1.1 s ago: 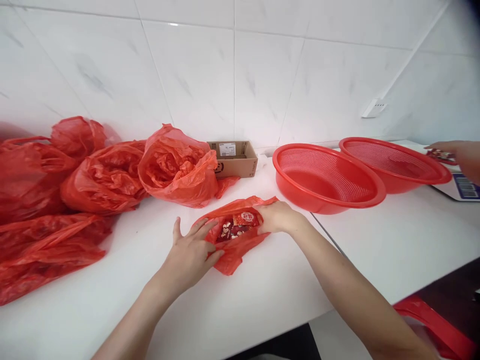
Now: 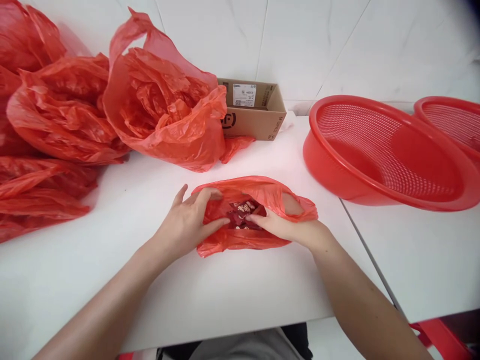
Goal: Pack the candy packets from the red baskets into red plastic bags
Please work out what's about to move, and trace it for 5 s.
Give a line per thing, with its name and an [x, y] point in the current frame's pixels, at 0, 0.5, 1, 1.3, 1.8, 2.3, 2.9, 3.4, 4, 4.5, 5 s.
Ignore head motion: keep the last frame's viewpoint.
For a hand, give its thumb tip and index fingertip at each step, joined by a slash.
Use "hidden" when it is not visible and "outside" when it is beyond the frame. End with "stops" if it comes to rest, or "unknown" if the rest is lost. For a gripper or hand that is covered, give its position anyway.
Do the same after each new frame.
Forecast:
small red plastic bag: [251, 213] [250, 217] [251, 221] [251, 221] [251, 221] [251, 221] [251, 221] [253, 220] [252, 215] [252, 217] [263, 225]
dark red candy packet: [244, 210] [232, 203] [225, 199] [218, 198] [232, 201] [237, 204] [229, 204] [230, 205] [247, 200] [241, 220] [236, 211]
dark red candy packet: hidden hidden hidden hidden hidden hidden hidden [245, 219] [232, 215] [245, 217] [256, 219]
left hand: [226, 221]/[221, 203] [221, 202]/[226, 206] [212, 192]/[214, 206] [207, 190]/[208, 203] [236, 217]/[231, 215] [223, 209]/[222, 215] [232, 218]/[235, 215] [222, 209]/[228, 218] [206, 217]/[216, 217] [228, 215]/[230, 224] [216, 208]/[220, 216]
right hand: [248, 213]/[244, 206] [244, 199]/[238, 208] [243, 199]/[244, 214] [240, 201]/[242, 218] [238, 199]/[244, 202] [240, 206]/[237, 203] [240, 204]/[235, 206] [242, 224]/[240, 209] [257, 186]/[252, 191] [249, 195]/[245, 204] [271, 225]/[264, 221]

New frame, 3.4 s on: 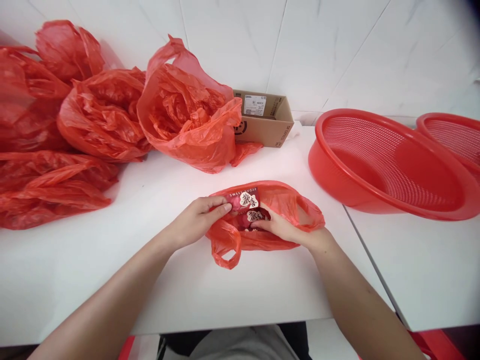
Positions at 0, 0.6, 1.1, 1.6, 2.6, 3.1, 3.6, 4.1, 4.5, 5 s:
small red plastic bag: [261, 218] [260, 214] [261, 214] [269, 224] [276, 224] [270, 215] [275, 218] [274, 214] [272, 213] [270, 221]
dark red candy packet: [245, 200] [258, 198] [254, 213] [246, 208] [257, 222] [256, 212] stops
dark red candy packet: [253, 217] [241, 213] [252, 217] [262, 220] [273, 222] [276, 209] [251, 204] [276, 194] [269, 203] hidden
left hand: [235, 205]/[239, 215] [218, 212]/[226, 214] [240, 211]/[240, 220] [227, 206]/[230, 213] [238, 222]/[235, 225] [243, 216]/[242, 192] [240, 202]/[239, 215] [266, 255]/[269, 224] [243, 244]/[247, 255] [233, 240]/[240, 246]
right hand: [250, 222]/[249, 208] [267, 187]/[261, 192] [260, 194]/[254, 202] [277, 225]/[270, 221] [285, 213]/[282, 214] [272, 187]/[262, 180] [262, 202]/[255, 200] [285, 183]/[282, 192] [274, 230]/[274, 232] [270, 232]/[268, 231]

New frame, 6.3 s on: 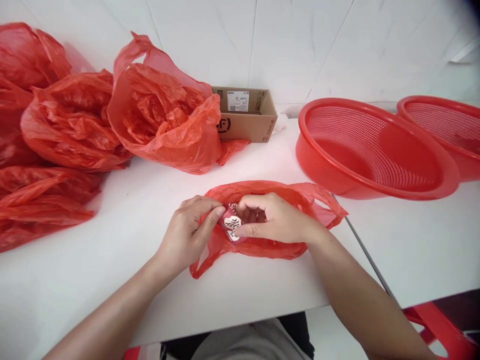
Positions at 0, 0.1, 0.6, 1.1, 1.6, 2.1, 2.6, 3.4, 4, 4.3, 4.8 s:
small red plastic bag: [259, 221] [259, 220] [257, 215] [256, 223] [256, 227] [256, 229] [256, 229] [262, 233] [257, 231] [259, 234] [263, 236]
dark red candy packet: [232, 222] [234, 216] [262, 210] [262, 217] hidden hidden hidden hidden hidden hidden hidden
red and gold candy packet: hidden hidden hidden [280, 213] [262, 217] [248, 214] [250, 222] [256, 216] [251, 232] [252, 234] [259, 233]
slim red candy packet: hidden hidden [279, 242] [279, 242] [279, 242] [279, 242] [279, 242] [260, 231] [268, 240] [272, 245] [279, 253]
left hand: [222, 209]/[225, 221] [220, 207]/[226, 217] [261, 272]/[268, 237] [255, 276]/[256, 264] [246, 229]/[235, 235] [229, 211]/[226, 226] [228, 219]/[222, 233] [236, 226]/[221, 239] [240, 233]/[231, 223] [249, 239]/[238, 242] [245, 252]/[238, 236]
right hand: [234, 231]/[241, 227] [242, 221]/[246, 225] [271, 192]/[259, 190] [279, 222]/[277, 216] [260, 188]/[265, 196] [262, 194]/[270, 203] [269, 205]/[275, 208] [285, 231]/[272, 233] [255, 239]/[257, 215] [255, 241]/[251, 227] [276, 235]/[269, 212]

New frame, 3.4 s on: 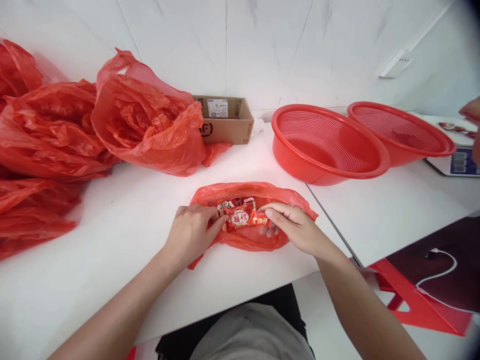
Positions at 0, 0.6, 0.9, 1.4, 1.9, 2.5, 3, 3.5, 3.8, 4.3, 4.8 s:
small red plastic bag: [247, 217] [244, 218] [245, 219] [249, 220] [248, 224] [250, 232] [249, 225] [233, 217] [249, 216] [244, 240] [235, 239]
red and gold candy packet: [241, 204] [239, 220] [239, 221] [245, 218] [245, 220] [253, 229] hidden hidden hidden hidden hidden
slim red candy packet: [246, 218] [254, 225] [258, 230] [264, 236] [264, 236] [275, 242] hidden hidden hidden hidden hidden
left hand: [225, 216]/[212, 230] [229, 222]/[220, 215] [237, 226]/[228, 230] [234, 237]/[228, 226] [163, 241]/[191, 225] [126, 210]/[147, 196] unknown
right hand: [266, 212]/[256, 218] [243, 227]/[243, 206] [242, 226]/[238, 216] [259, 217]/[252, 200] [302, 202]/[297, 200] [327, 168]/[337, 184] unknown

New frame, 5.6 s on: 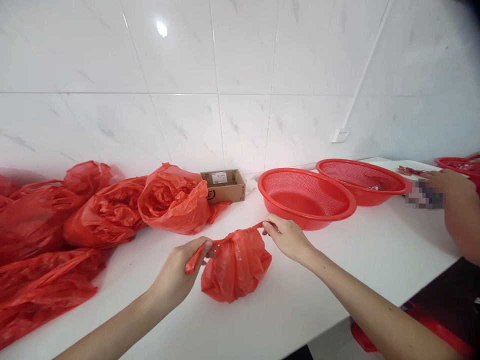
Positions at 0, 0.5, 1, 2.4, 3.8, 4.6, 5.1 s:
small red plastic bag: [235, 266] [238, 269] [236, 267] [238, 263] [240, 265] [228, 270] [227, 253]
left hand: [210, 245]/[214, 258] [215, 236]/[217, 245] [213, 242]/[215, 249] [221, 233]/[223, 246] [224, 237]/[236, 233] [225, 235]/[229, 248] [212, 225]/[226, 235]
right hand: [266, 221]/[268, 231] [256, 240]/[256, 236] [270, 242]/[262, 240] [253, 249]/[252, 239] [268, 231]/[268, 229] [199, 225]/[198, 191] [236, 227]/[235, 226]

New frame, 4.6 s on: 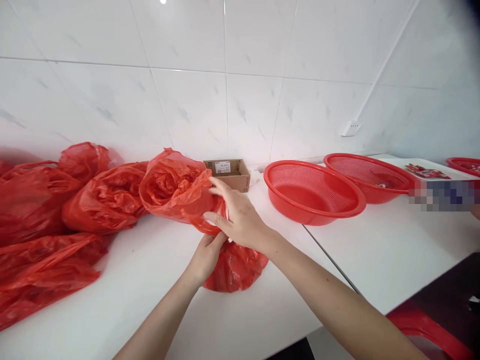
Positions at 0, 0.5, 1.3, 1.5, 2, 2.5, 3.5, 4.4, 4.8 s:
small red plastic bag: [235, 264] [233, 246] [232, 244] [236, 248] [229, 252] [233, 253] [237, 256] [229, 263] [167, 274]
left hand: [231, 227]/[235, 240] [218, 216]/[231, 227] [234, 241]/[235, 240] [235, 242]/[233, 244] [223, 237]/[216, 228] [218, 235]/[227, 230] [223, 236]/[228, 233] [204, 230]/[204, 210] [171, 260]/[172, 263]
right hand: [206, 217]/[205, 180] [242, 220]/[241, 218] [267, 267]/[270, 272] [269, 233]/[259, 232] [227, 237]/[226, 233] [231, 231]/[227, 234] [237, 228]/[230, 227] [231, 237]/[230, 246] [234, 227]/[234, 234]

